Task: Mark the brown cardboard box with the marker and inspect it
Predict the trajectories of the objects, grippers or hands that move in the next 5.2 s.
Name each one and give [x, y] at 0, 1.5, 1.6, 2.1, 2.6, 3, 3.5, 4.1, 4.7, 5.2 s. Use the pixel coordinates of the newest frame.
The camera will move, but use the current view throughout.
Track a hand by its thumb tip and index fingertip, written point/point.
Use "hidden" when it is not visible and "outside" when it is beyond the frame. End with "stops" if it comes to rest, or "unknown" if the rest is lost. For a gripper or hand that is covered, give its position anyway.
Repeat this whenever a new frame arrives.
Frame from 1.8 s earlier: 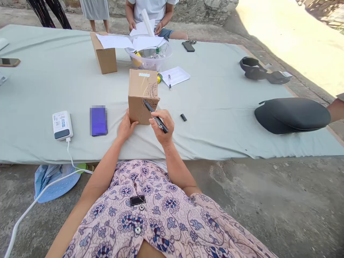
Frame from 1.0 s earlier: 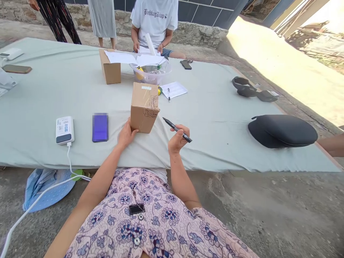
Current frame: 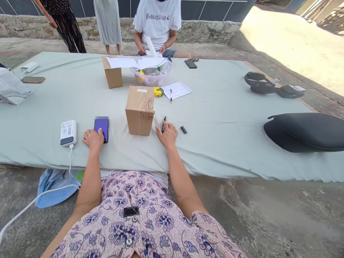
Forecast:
smartphone with purple screen: [102, 129] [139, 127] [135, 126] [101, 131] stops
left hand: [98, 130]/[96, 132] [128, 128]/[128, 127] [123, 128]/[123, 127] [92, 132]/[93, 131] [67, 118]/[62, 111] [139, 128]/[127, 114] [142, 132]/[137, 129] [121, 125]/[116, 120] [132, 122]/[122, 115] [135, 121]/[122, 114]
right hand: [157, 127]/[163, 122] [140, 150]/[139, 141] [138, 153]/[138, 139] [160, 120]/[157, 120] [156, 126]/[153, 127] [153, 128]/[151, 126] [157, 128]/[156, 122] [153, 126]/[150, 123] [147, 124]/[150, 124] [144, 121]/[156, 117]

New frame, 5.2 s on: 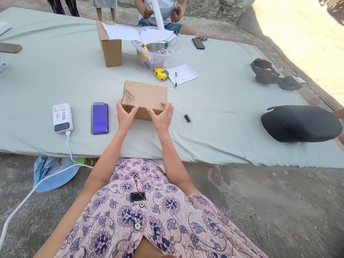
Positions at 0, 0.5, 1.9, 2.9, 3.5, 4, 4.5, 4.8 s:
brown cardboard box with marker scribbles: [144, 100] [145, 99] [141, 97] [140, 90] [146, 100] [146, 99] [153, 101] [159, 104]
left hand: [139, 106]/[123, 99] [131, 103]/[124, 99] [121, 104]/[118, 104] [140, 97]/[125, 77] [144, 106]/[131, 88] [139, 103]/[120, 89] unknown
right hand: [148, 107]/[161, 103] [162, 108]/[161, 103] [159, 114]/[162, 102] [143, 102]/[145, 98] [157, 107]/[155, 101] [153, 110]/[150, 105] [162, 106]/[169, 90] [154, 104]/[182, 84]

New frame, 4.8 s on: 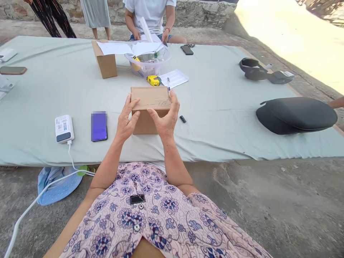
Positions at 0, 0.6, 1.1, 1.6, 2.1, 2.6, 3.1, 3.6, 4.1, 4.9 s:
brown cardboard box with marker scribbles: [149, 108] [145, 110] [142, 111] [142, 113] [142, 113] [139, 110] [135, 102] [133, 103] [142, 110] [139, 107]
left hand: [141, 113]/[140, 100] [134, 107]/[127, 93] [129, 105]/[125, 93] [125, 104]/[120, 96] [133, 110]/[119, 98] [133, 111]/[119, 97] [127, 112]/[115, 105] [118, 116]/[106, 114] [122, 118]/[115, 121] [130, 120]/[118, 119]
right hand: [147, 109]/[170, 90] [165, 111]/[163, 99] [157, 115]/[160, 106] [155, 115]/[162, 99] [169, 103]/[166, 104] [161, 108]/[164, 96] [158, 107]/[155, 106] [154, 109]/[157, 111] [168, 106]/[165, 100] [146, 117]/[161, 105]

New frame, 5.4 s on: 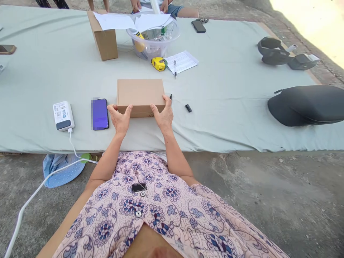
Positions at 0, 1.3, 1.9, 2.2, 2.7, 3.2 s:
brown cardboard box with marker scribbles: [141, 97] [134, 92] [137, 92] [140, 93] [137, 92] [144, 91]
left hand: [132, 106]/[117, 109] [133, 105]/[120, 92] [145, 114]/[129, 96] [140, 109]/[128, 95] [131, 106]/[125, 95] [119, 103]/[127, 97]
right hand: [150, 104]/[162, 96] [149, 108]/[148, 111] [147, 108]/[157, 95] [147, 106]/[155, 100] [156, 104]/[153, 97] [160, 105]/[154, 99]

